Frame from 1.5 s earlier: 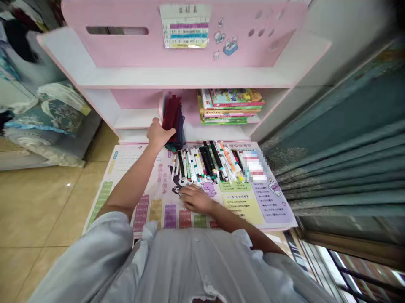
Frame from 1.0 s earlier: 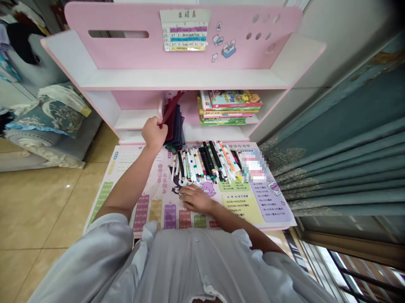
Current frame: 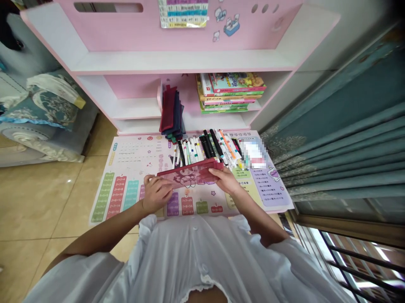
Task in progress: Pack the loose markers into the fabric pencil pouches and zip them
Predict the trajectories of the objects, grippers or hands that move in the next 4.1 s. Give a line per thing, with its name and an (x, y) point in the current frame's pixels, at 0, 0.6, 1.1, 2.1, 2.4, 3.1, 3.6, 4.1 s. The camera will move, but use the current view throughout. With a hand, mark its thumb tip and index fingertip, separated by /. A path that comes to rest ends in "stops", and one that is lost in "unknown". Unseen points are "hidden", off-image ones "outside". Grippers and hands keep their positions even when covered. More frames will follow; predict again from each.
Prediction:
dark red mesh pencil pouch: (189, 174) (191, 184) (185, 183) (181, 185) (181, 184) (182, 184) (185, 183) (186, 183)
left hand: (171, 186)/(173, 188) (182, 184)/(181, 184) (189, 183)/(191, 181) (195, 182)/(195, 185) (194, 182)/(194, 185) (188, 181)/(188, 185) (184, 181)/(184, 185) (183, 181)/(183, 185)
right hand: (209, 170)/(206, 169) (204, 183)/(202, 180) (203, 182)/(202, 179) (202, 185)/(200, 182) (202, 185)/(200, 182) (204, 183)/(202, 180) stops

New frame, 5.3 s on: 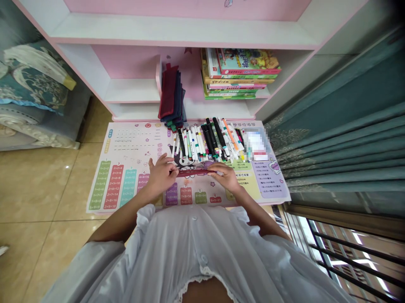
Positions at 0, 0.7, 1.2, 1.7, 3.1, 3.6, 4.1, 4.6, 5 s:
dark red mesh pencil pouch: (184, 173) (184, 173) (185, 172) (185, 172) (185, 173) (186, 173) (185, 178) (174, 178) (173, 177)
left hand: (176, 171)/(175, 176) (171, 170)/(171, 175) (166, 169)/(166, 174) (162, 169)/(162, 174) (156, 170)/(154, 175) (155, 171)/(154, 176) (175, 179)/(174, 179) (171, 177)/(167, 185) (172, 171)/(171, 180)
right hand: (208, 174)/(207, 171) (210, 173)/(209, 170) (210, 173)/(209, 171) (212, 173)/(211, 171) (212, 175)/(211, 172) (212, 176)/(210, 173) (209, 177)/(207, 175) (194, 166)/(195, 153) (175, 176)/(180, 174)

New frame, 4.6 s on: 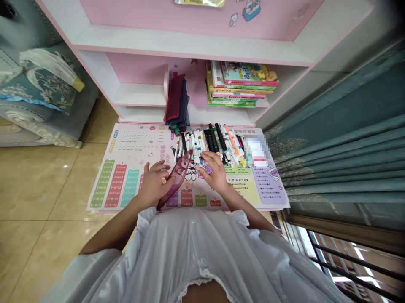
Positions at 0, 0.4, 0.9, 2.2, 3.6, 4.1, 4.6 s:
dark red mesh pencil pouch: (176, 178) (175, 178) (179, 174) stops
black marker: (221, 137) (221, 137) (221, 137) (220, 135) (178, 171) (178, 171) hidden
black marker with green end: hidden hidden (213, 138) (213, 138) (213, 138) (214, 137) (184, 165)
left hand: (173, 177)/(169, 185) (175, 172)/(173, 181) (176, 168)/(172, 177) (174, 165)/(171, 173) stops
right hand: (197, 167)/(198, 155) (177, 177)/(182, 175) (189, 165)/(190, 167) (224, 143)/(225, 144) (215, 144)/(217, 142) (219, 142)/(220, 146) (189, 167)/(191, 172)

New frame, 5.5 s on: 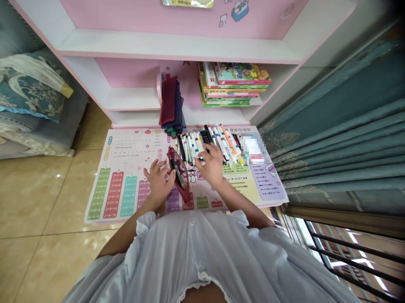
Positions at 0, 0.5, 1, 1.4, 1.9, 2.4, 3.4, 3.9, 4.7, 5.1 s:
black marker: (209, 136) (209, 136) (210, 140) (206, 143) (179, 173) (177, 175) hidden hidden hidden hidden
black marker: (206, 139) (206, 139) (206, 139) (206, 139) (206, 139) (207, 146) (189, 162) (178, 168) (179, 173) (179, 173)
right hand: (195, 157)/(197, 158) (212, 147)/(216, 148) (215, 147)/(216, 145) (210, 152)/(212, 157) (183, 180)/(185, 182) (204, 154)/(206, 155) (193, 169)/(197, 172) (178, 177)/(181, 175) (206, 151)/(208, 153) (201, 157)/(201, 161)

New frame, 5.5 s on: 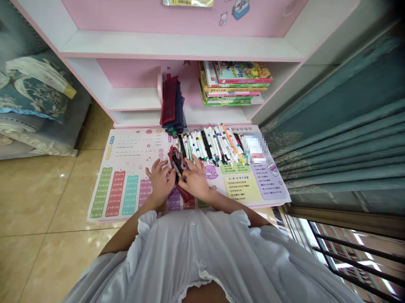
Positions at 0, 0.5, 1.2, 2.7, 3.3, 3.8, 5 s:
black marker: (206, 144) (206, 144) (207, 145) (178, 170) (179, 170) hidden hidden
white marker with yellow band: hidden hidden hidden (207, 147) (205, 145) (180, 168) (178, 170)
right hand: (181, 178)/(183, 180) (195, 160)/(198, 164) (211, 157)/(212, 161) (183, 175)/(188, 174) (205, 153)/(206, 155) (185, 179)/(189, 182) (221, 155)/(222, 160)

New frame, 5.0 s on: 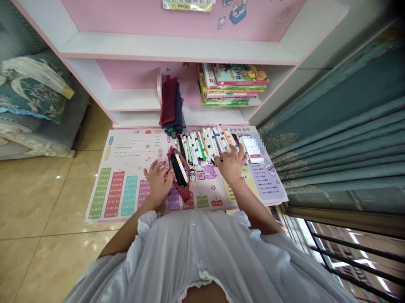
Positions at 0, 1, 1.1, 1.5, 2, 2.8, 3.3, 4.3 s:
white marker: (215, 147) (180, 169) (180, 169) (180, 169) (180, 169) hidden hidden hidden
left hand: (171, 170)/(170, 176) (169, 171)/(169, 176) (169, 171)/(169, 176) (171, 173)/(166, 171) (165, 176)/(161, 165) (198, 176)/(195, 171) (205, 173)/(202, 175) (192, 171)/(192, 176)
right hand: (220, 156)/(221, 161) (181, 188)/(192, 188) (180, 197)/(190, 191) (192, 186)/(191, 186) (198, 174)/(197, 175) (201, 172)/(202, 173) stops

